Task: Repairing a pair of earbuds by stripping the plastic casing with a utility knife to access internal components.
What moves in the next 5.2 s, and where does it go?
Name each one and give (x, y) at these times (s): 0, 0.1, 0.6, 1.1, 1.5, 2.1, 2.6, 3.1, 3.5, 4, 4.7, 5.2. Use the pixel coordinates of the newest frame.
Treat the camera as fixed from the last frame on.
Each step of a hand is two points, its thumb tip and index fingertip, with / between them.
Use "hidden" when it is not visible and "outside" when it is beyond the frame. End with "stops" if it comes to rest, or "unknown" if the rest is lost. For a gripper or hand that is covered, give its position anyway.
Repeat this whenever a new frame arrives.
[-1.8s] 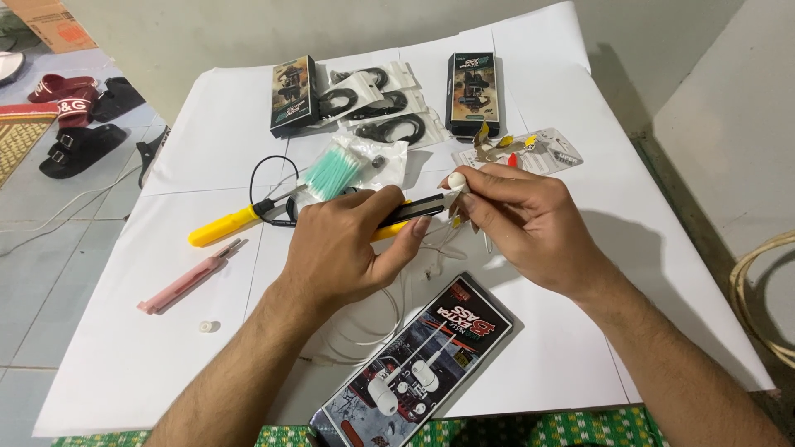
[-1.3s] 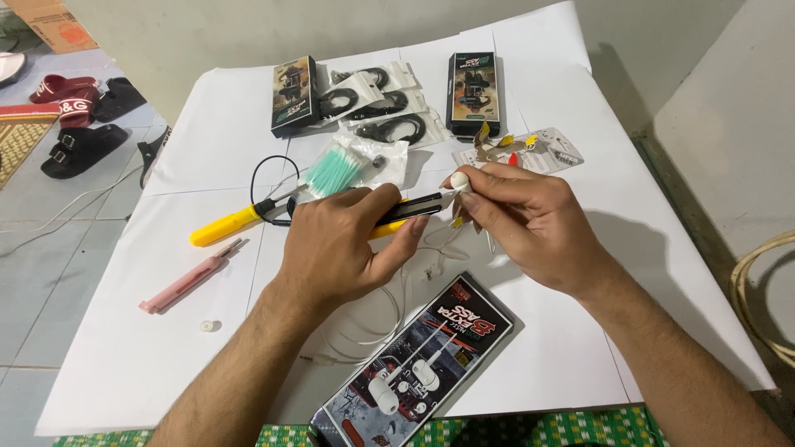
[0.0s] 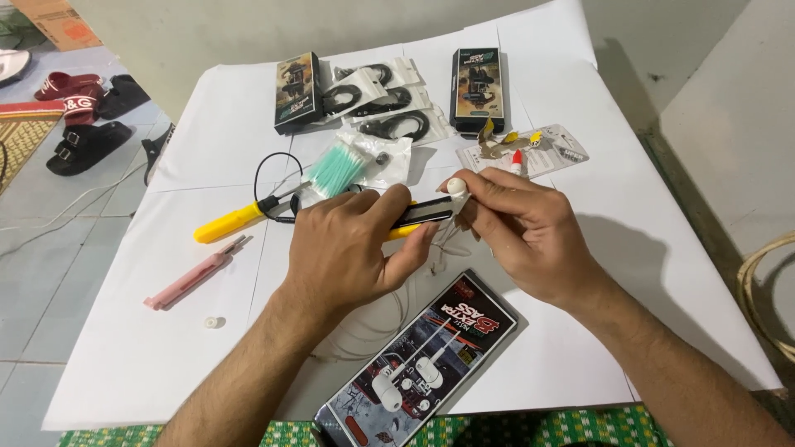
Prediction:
right hand: (460, 206)/(442, 179) (461, 211)/(441, 178) (471, 214)/(442, 188) (473, 217)/(445, 196) (472, 212)/(451, 179) (478, 211)/(456, 179) (462, 212)/(438, 188) (470, 208)/(444, 185) (473, 208)/(444, 185) (477, 211)/(460, 176) (468, 218)/(458, 176) (481, 211)/(454, 181)

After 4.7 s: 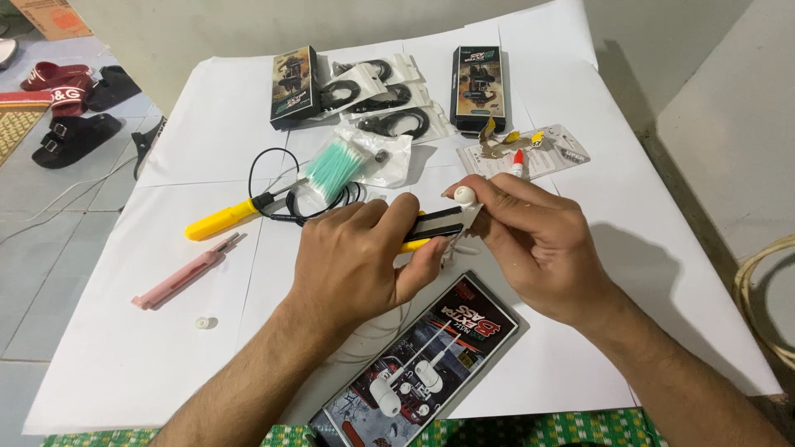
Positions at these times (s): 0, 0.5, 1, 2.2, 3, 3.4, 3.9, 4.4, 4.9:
yellow and black utility knife: (414, 233) (408, 231) (409, 233) (402, 215) (395, 211) (398, 213) (395, 217) (393, 221) (387, 218)
white wired earbuds: (465, 196) (472, 193) (466, 196) (459, 190) (448, 219) (446, 217) (446, 214) (449, 220) (451, 205)
left hand: (439, 236)/(397, 230) (433, 235)/(394, 229) (434, 238)/(395, 232) (414, 222)/(418, 207) (441, 215)/(424, 229) (435, 217)/(420, 225) (434, 214)/(433, 212) (434, 218)/(437, 209) (430, 214)/(433, 192)
right hand: (470, 218)/(460, 175) (484, 211)/(456, 180) (473, 218)/(454, 180) (465, 210)/(443, 190) (447, 234)/(442, 206) (462, 205)/(453, 192) (460, 229)/(440, 195) (458, 235)/(433, 215) (458, 223)/(450, 198)

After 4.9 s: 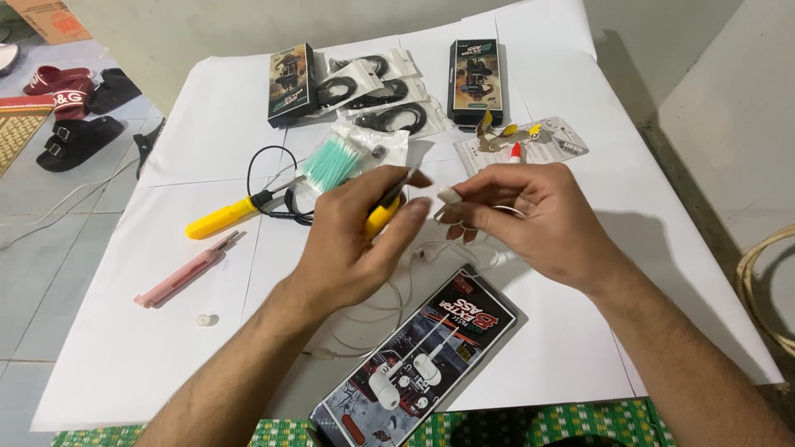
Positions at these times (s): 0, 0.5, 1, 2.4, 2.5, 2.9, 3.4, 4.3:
yellow and black utility knife: (384, 212) (400, 217) (401, 217) (408, 223) (408, 222) (408, 220) (408, 219) (415, 226)
left hand: (427, 207)/(430, 186) (421, 218)/(397, 232) (423, 221)/(399, 226) (428, 229)/(402, 231) (428, 228)/(401, 229) (427, 226)/(402, 227) (426, 227)/(400, 227) (437, 231)/(403, 234)
right hand: (456, 217)/(448, 192) (462, 206)/(461, 198) (462, 201)/(464, 200) (456, 214)/(460, 210) (456, 211)/(457, 208) (461, 207)/(468, 204) stops

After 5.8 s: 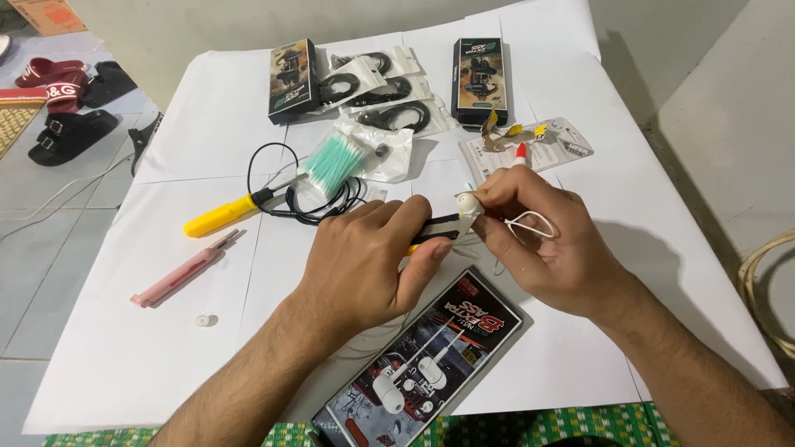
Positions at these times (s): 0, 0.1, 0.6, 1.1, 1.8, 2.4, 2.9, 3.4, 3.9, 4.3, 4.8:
yellow and black utility knife: (420, 235) (419, 234) (421, 236) (421, 235) (415, 235) (414, 233) (416, 233) (419, 232) (422, 232) (413, 219) (407, 219)
left hand: (443, 241)/(410, 239) (443, 240)/(410, 238) (445, 240)/(410, 239) (448, 239)/(412, 236) (440, 241)/(408, 232) (439, 238)/(404, 231) (440, 238)/(406, 234) (443, 238)/(407, 235) (446, 236)/(410, 234) (437, 224)/(405, 224) (437, 224)/(427, 198)
right hand: (478, 222)/(484, 215) (480, 221)/(484, 212) (477, 218)/(482, 208) (479, 221)/(482, 208) (476, 222)/(473, 221) (482, 218)/(481, 217) (481, 219)/(486, 212) (481, 216)/(485, 205) (482, 214)/(482, 206) (465, 206)/(473, 201) (465, 209)/(469, 201)

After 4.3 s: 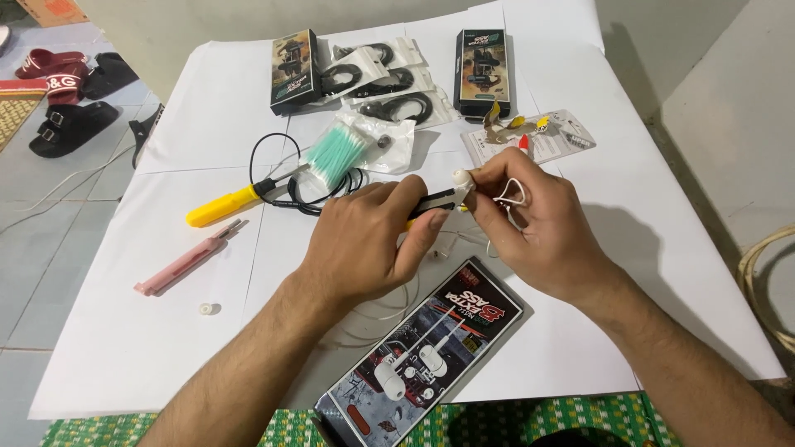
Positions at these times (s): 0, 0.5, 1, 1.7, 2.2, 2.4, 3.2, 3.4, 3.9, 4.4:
yellow and black utility knife: (415, 210) (409, 209) (415, 221) (408, 228) (406, 228) (405, 228) stops
white wired earbuds: (463, 183) (463, 181) (464, 181) (469, 182) (469, 182) (469, 185) (466, 191) (468, 196) (468, 201) (464, 193)
left hand: (439, 215)/(407, 214) (439, 214)/(429, 189) (450, 219)/(460, 161) (457, 222)/(466, 161) (457, 219)/(460, 164) (455, 222)/(465, 165) (450, 225)/(468, 177) (449, 231)/(468, 183) (448, 238)/(466, 190) (448, 232)/(457, 182)
right hand: (466, 197)/(475, 192) (467, 199)/(471, 191) (475, 198)/(473, 186) (483, 193)/(483, 185) (485, 194)/(483, 182) (484, 199)/(483, 188) (478, 202)/(475, 210) (478, 208)/(481, 214) (477, 215)/(480, 221) (472, 210)/(477, 210)

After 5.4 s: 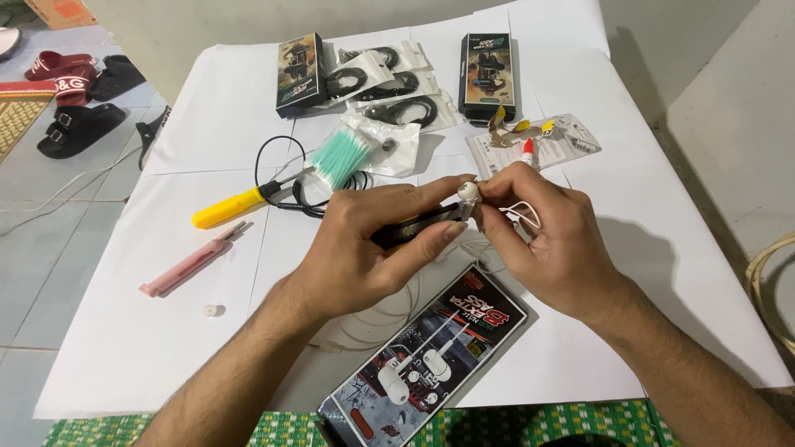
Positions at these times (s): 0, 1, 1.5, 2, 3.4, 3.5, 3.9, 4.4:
white wired earbuds: (468, 194) (471, 190) (466, 202) (472, 216) (477, 221) (476, 221) (472, 213) (469, 205)
left hand: (455, 234)/(457, 181) (455, 233)/(459, 174) (444, 238)/(463, 188) (445, 254)/(472, 204) (448, 259)/(475, 212) (449, 259)/(476, 211) (447, 253)/(469, 199) (447, 244)/(464, 195)
right hand: (480, 210)/(484, 201) (485, 205)/(488, 198) (471, 220)/(478, 222) (480, 229)/(480, 237) (488, 241)/(484, 239) (488, 237)/(485, 239) (482, 228)/(485, 232) (478, 223)/(484, 223)

